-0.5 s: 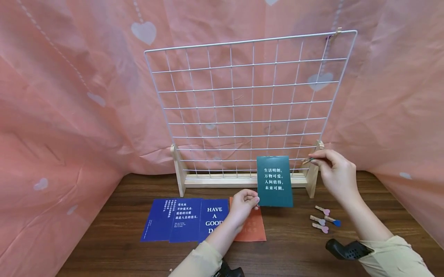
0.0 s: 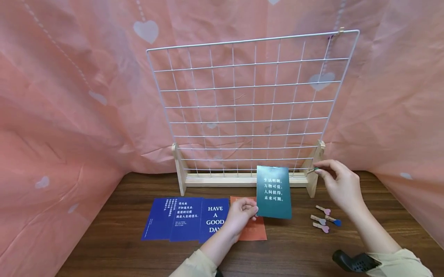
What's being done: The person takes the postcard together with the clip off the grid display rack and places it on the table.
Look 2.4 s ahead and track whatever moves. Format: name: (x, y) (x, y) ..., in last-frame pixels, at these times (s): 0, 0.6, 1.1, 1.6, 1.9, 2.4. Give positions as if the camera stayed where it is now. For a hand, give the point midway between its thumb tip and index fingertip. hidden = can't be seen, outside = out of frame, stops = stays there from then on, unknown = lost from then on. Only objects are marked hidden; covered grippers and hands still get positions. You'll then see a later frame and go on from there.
dark green postcard with white text: (274, 192) (275, 203) (274, 211) (275, 215) stops
small wooden clip with green heart: (312, 170) (317, 188) (316, 203) (318, 222) (319, 230) (319, 233)
left hand: (262, 207) (264, 215) (265, 217) (265, 221) (266, 224) (266, 227)
right hand: (320, 168) (322, 187) (322, 201) (324, 220) (327, 228) (327, 233)

